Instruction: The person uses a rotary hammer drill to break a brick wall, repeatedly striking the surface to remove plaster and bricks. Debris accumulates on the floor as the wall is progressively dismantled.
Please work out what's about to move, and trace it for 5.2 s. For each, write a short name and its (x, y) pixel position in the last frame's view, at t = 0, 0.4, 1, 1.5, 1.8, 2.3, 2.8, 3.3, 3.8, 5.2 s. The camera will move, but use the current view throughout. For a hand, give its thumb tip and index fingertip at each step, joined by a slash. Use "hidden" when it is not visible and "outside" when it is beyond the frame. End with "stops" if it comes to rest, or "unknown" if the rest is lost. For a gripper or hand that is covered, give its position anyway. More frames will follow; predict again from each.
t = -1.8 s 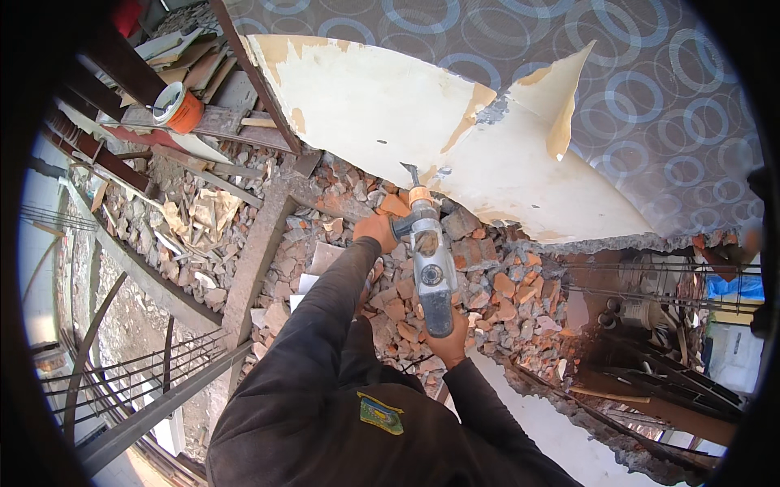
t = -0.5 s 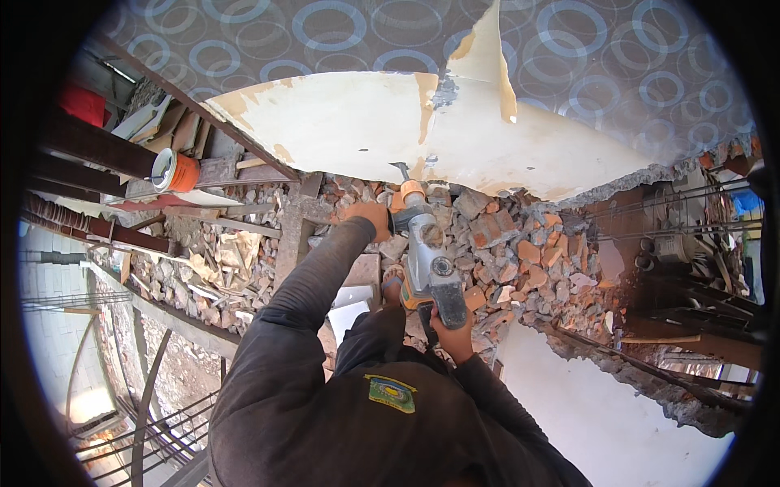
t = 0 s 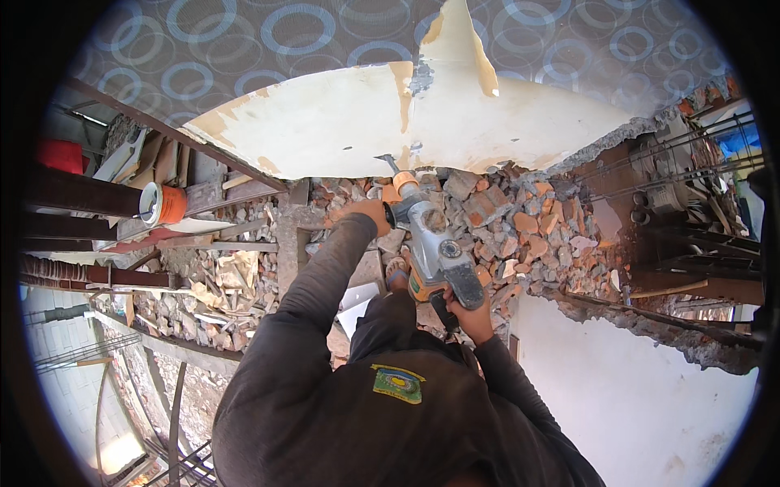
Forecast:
grey and orange rotary hammer drill: (434, 241) (448, 235) (426, 244) (433, 252) (426, 243) (439, 245) (439, 250) (449, 304) (443, 281) (432, 270)
left hand: (383, 226)/(375, 219) (395, 229)/(386, 221) (379, 227)/(373, 221) (378, 227)/(370, 217) (380, 224)/(370, 212) (384, 225)/(375, 215) (387, 230)/(378, 219) (394, 277)/(388, 264) (398, 261)/(389, 252) (393, 251)/(382, 246)
right hand: (453, 302)/(452, 292) (470, 293)/(468, 284) (449, 299)/(449, 290) (448, 303)/(449, 294) (448, 300)/(450, 292) (451, 299)/(453, 288) (454, 302)/(455, 294) (467, 355)/(472, 344) (446, 353)/(456, 338) (439, 344)/(449, 322)

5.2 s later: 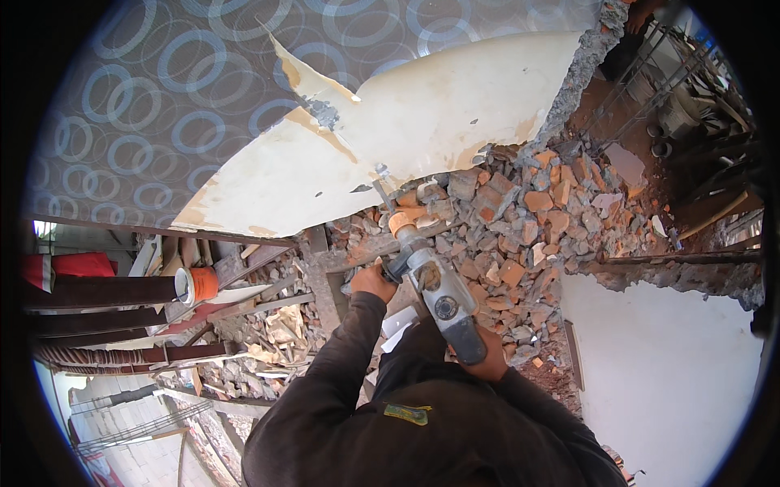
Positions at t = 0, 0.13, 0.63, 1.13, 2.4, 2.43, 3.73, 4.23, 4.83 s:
grey and orange rotary hammer drill: (434, 285) (428, 284) (419, 284) (424, 271) (423, 223) (422, 222) (429, 220) (430, 224) (436, 257)
left hand: (395, 276)/(384, 274) (391, 272)/(380, 268) (385, 267)/(374, 265) (387, 258)/(374, 258) (383, 234)/(372, 232) (384, 233)/(372, 232) (385, 232)/(377, 232) (389, 237)/(380, 236) (399, 256)/(390, 253)
right hand: (454, 359)/(460, 334) (446, 357)/(453, 334) (434, 357)/(441, 335) (446, 334)/(453, 315) (435, 266)/(443, 253) (434, 265)/(442, 253) (444, 264)/(450, 248) (450, 269)/(455, 254) (459, 319)/(461, 300)

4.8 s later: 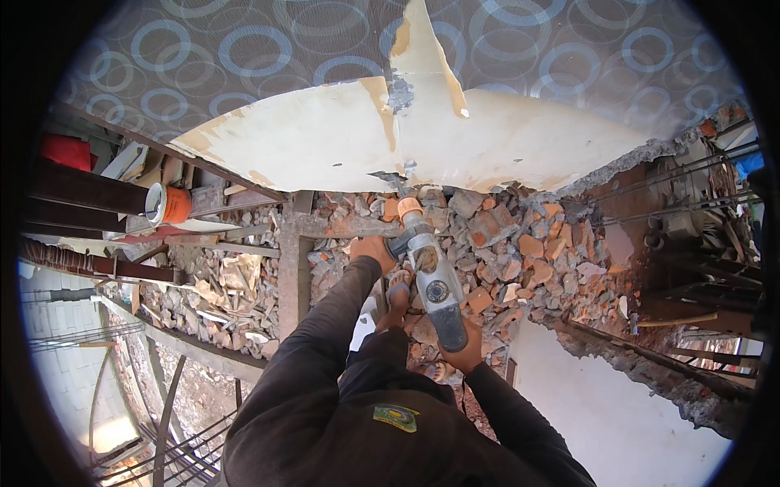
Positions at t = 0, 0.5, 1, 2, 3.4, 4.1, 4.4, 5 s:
grey and orange rotary hammer drill: (430, 270) (414, 272) (393, 277) (373, 274) (368, 275) (374, 267) (382, 263) (411, 269)
left hand: (391, 254)/(382, 247) (376, 246)/(368, 241) (364, 246)/(354, 234) (336, 234)/(329, 231) (327, 229)/(329, 234) (334, 228)/(333, 230) (348, 227)/(341, 224) (362, 270)/(354, 259)
right hand: (437, 339)/(444, 322) (413, 339)/(424, 325) (395, 347)/(408, 332) (389, 344)/(398, 325) (387, 336)/(393, 328) (395, 328)/(400, 315) (391, 320)/(400, 308) (435, 294)/(441, 286)

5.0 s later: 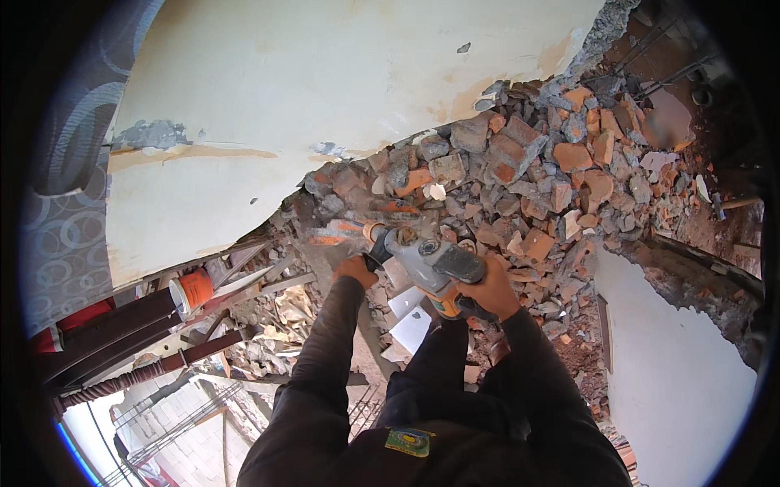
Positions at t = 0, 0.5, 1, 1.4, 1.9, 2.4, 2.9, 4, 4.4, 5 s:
grey and orange rotary hammer drill: (425, 256) (550, 361) (563, 384) (563, 388) (564, 378) (557, 382) (557, 391) (496, 345) (442, 298) (438, 299)
left hand: (376, 277)/(365, 265) (499, 346)/(490, 332) (527, 368)/(519, 352) (517, 374)/(511, 356) (515, 376)/(508, 359) (503, 384)/(496, 368) (509, 393)/(494, 374) (435, 324)/(416, 305) (386, 276)/(371, 262) (388, 268)/(371, 257)
right hand: (456, 286)/(464, 269) (582, 404)/(582, 397) (594, 416)/(592, 405) (588, 422)/(587, 417) (588, 418)/(589, 406) (589, 408)/(588, 401) (586, 420)/(588, 409) (514, 427)/(526, 406) (459, 391)/(470, 369) (451, 398)/(461, 381)

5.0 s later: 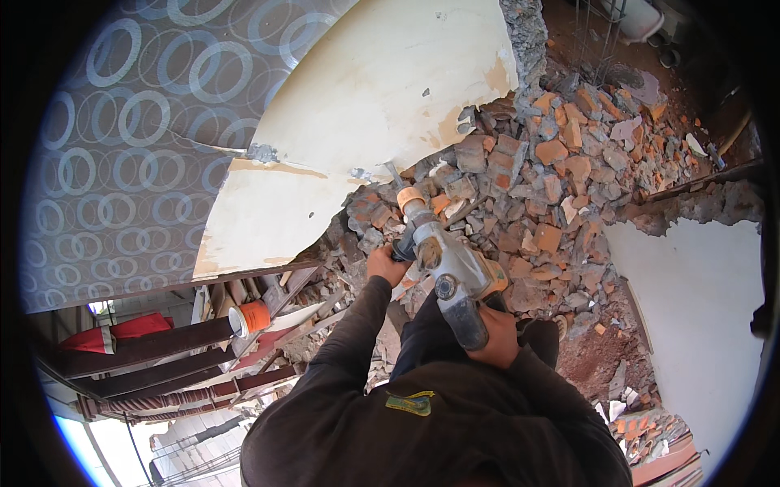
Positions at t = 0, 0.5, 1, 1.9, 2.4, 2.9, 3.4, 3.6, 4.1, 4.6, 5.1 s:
grey and orange rotary hammer drill: (448, 267) (461, 260) (451, 266) (448, 271) (445, 278) (441, 289) (444, 281) (444, 278) (443, 266) (451, 256) (494, 228)
left hand: (413, 257)/(400, 252) (419, 259)/(408, 255) (411, 256)/(404, 253) (397, 256)/(391, 251) (391, 273)/(379, 262) (382, 290)/(375, 272) (393, 273)/(386, 262) (395, 267)/(388, 258) (403, 258)/(389, 256) (311, 191)/(300, 156) (293, 183)/(291, 158)
right hand: (465, 339)/(470, 320) (493, 327)/(494, 299) (483, 330)/(484, 305) (499, 318)/(491, 301) (500, 313)/(493, 299) (500, 316)/(491, 301) (498, 312)/(491, 300) (497, 312)/(491, 299) (489, 315)/(482, 299) (472, 318)/(474, 298) (491, 257)/(498, 248)

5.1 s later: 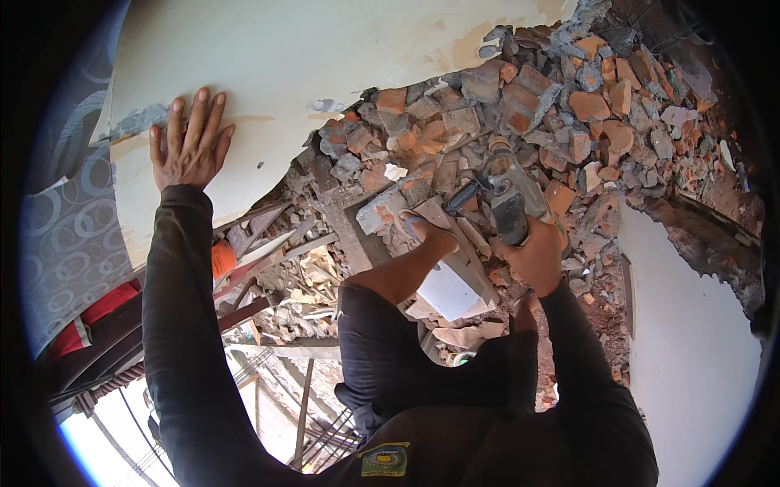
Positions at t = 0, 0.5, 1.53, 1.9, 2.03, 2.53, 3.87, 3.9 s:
grey and orange rotary hammer drill: (514, 201) (549, 289) (485, 295) (495, 298) (504, 304) (479, 260) (487, 229) (490, 228)
left hand: (230, 128)/(221, 95) (243, 122)/(242, 88) (406, 218)/(383, 176) (461, 293)/(459, 287) (465, 294)/(455, 289) (427, 239)/(423, 221) (447, 207)/(442, 187) (449, 207)/(444, 186)
right hand: (504, 239)/(515, 227) (558, 323)/(564, 309) (480, 337)/(490, 320) (494, 373)/(504, 355) (509, 373)/(519, 357) (482, 349)/(494, 330) (494, 335)/(509, 309) (494, 334)/(509, 308)

